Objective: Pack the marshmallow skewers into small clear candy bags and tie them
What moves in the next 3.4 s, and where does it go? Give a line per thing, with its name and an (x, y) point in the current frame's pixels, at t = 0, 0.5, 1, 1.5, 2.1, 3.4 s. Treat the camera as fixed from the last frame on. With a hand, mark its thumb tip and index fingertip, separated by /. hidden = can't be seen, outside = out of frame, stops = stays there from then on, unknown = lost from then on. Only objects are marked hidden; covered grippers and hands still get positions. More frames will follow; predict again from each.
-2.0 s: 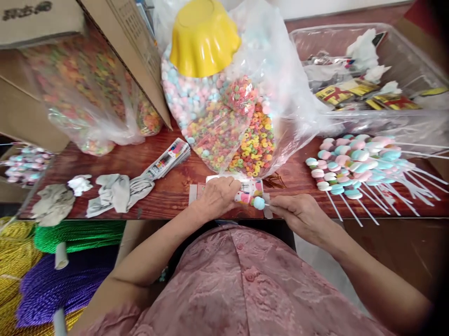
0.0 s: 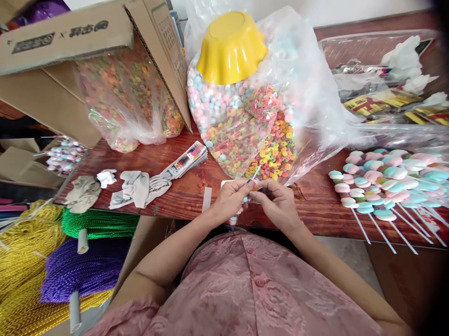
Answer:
marshmallow skewer: (239, 208) (235, 213) (240, 221) (245, 229) (255, 210) (258, 198)
clear printed candy bag: (239, 208) (235, 213) (240, 221) (245, 229) (255, 210) (263, 196)
left hand: (255, 181)/(249, 194) (256, 200)/(244, 211) (257, 221)/(252, 224) (274, 225)/(265, 232) (265, 206)/(265, 211) (263, 201)/(261, 208)
right hand: (253, 191)/(256, 190) (258, 194)/(249, 190) (263, 218)/(266, 226) (277, 224)/(270, 225) (304, 189)/(303, 194) (267, 206)/(264, 205)

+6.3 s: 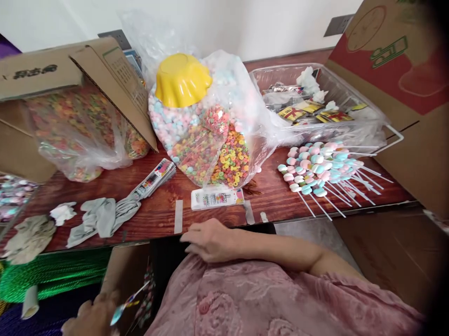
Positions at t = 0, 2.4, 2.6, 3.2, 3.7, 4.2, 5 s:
marshmallow skewer: hidden (276, 191) (257, 199) (239, 205) (230, 201) (222, 205) (218, 210)
clear printed candy bag: hidden (221, 197) (221, 197) (222, 199) (221, 198) (219, 204) (216, 210)
left hand: (117, 300)/(130, 287) (219, 201)/(217, 203) (220, 201)/(216, 203) (223, 206)/(218, 210) (226, 205)/(224, 198) (217, 203)/(216, 202) (223, 214)/(225, 212)
right hand: (186, 250)/(183, 244) (307, 197)/(307, 196) (285, 208)/(283, 208) (270, 210)/(263, 209) (264, 210)/(253, 207) (246, 212)/(246, 218) (225, 210)/(225, 217)

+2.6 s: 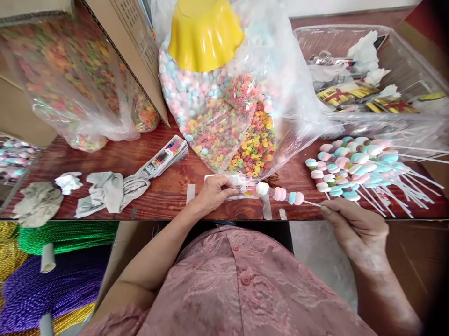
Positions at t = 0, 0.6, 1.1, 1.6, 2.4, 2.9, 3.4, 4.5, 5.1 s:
marshmallow skewer: (283, 195) (262, 200) (254, 195) (243, 197) (240, 203) (237, 207) (237, 198) (223, 237) (239, 203)
clear printed candy bag: (240, 188) (242, 190) (242, 189) (237, 195) (237, 202) (237, 207) (237, 198) (223, 237) (239, 203)
left hand: (238, 191)/(234, 193) (242, 198)/(236, 201) (248, 198)/(245, 189) (235, 194)/(234, 192) (241, 205)/(243, 204) (250, 194)/(243, 204) (242, 182)/(246, 186) (251, 234)/(240, 241) (247, 198)/(242, 208)
right hand: (319, 211)/(318, 211) (300, 210)/(293, 209) (294, 210)/(285, 207) (275, 211)/(274, 217) (246, 204)/(244, 210) (255, 196)/(252, 202) (245, 186)/(244, 196) (251, 222)/(250, 223) (291, 170)/(279, 175)

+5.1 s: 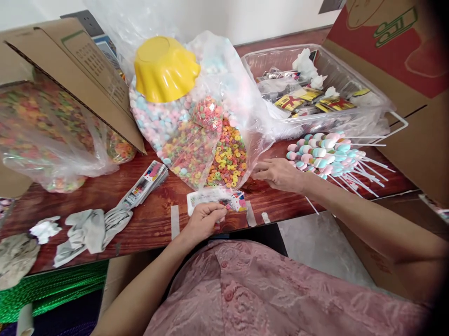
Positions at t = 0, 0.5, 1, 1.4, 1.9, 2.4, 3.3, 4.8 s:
marshmallow skewer: (219, 217) (215, 215) (212, 215) (216, 214) (213, 216) (215, 212) (215, 239) hidden
clear printed candy bag: (219, 217) (215, 215) (212, 215) (216, 214) (213, 216) (217, 207) (215, 239) hidden
gold twist tie: hidden hidden hidden (265, 182) (214, 202) (213, 197) hidden hidden
left hand: (226, 211)/(223, 221) (224, 205)/(221, 216) (219, 205)/(217, 216) (223, 205)/(220, 217) (217, 210)/(216, 220) (217, 204)/(218, 216) (218, 257)/(211, 248) (196, 237)/(203, 229)
right hand: (264, 175)/(256, 182) (271, 176)/(266, 179) (269, 178)/(269, 178) (263, 181)/(264, 186) (222, 208)/(214, 206) (220, 209)/(224, 211) (228, 242)/(232, 242) (257, 191)/(250, 193)

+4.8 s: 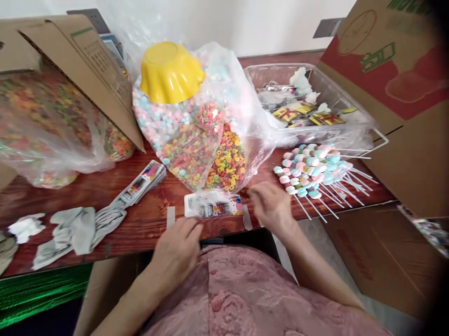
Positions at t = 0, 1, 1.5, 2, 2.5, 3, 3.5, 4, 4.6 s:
marshmallow skewer: hidden (319, 149) (318, 190) (286, 198) (258, 205) (256, 209) (251, 209) (254, 206) (242, 212)
left hand: (192, 239)/(200, 232) (218, 212)/(219, 215) (216, 208)/(218, 212) (215, 208)/(214, 213) (218, 210)/(216, 212) (218, 209)/(215, 212) (219, 212)/(216, 215) stops
right hand: (255, 194)/(248, 196) (337, 164)/(337, 163) (342, 192)/(347, 198) unknown

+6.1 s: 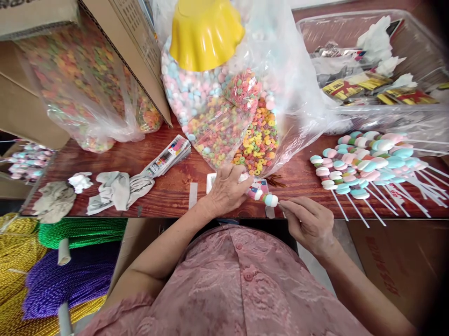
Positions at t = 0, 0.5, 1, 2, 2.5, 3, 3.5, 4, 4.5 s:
marshmallow skewer: (257, 194) (253, 196) (247, 191) (234, 181) (232, 204) (252, 215) (240, 219) (232, 208) (233, 208)
clear printed candy bag: (248, 189) (249, 194) (245, 191) (233, 183) (232, 204) (252, 215) (240, 219) (232, 208) (233, 208)
left hand: (247, 192)/(250, 182) (247, 196)/(248, 195) (250, 191)/(250, 192) (237, 168)/(242, 176) (244, 183)/(243, 191) (251, 217)/(246, 222) (254, 215)/(247, 222) (246, 196)/(242, 205) (245, 196)/(242, 205)
right hand: (286, 208)/(279, 206) (274, 203)/(263, 202) (258, 187)/(255, 193) (241, 173)/(242, 175) (252, 172)/(243, 163) (257, 215)/(260, 225) (269, 205)/(267, 209) (302, 172)/(296, 174) (297, 170)/(289, 171)

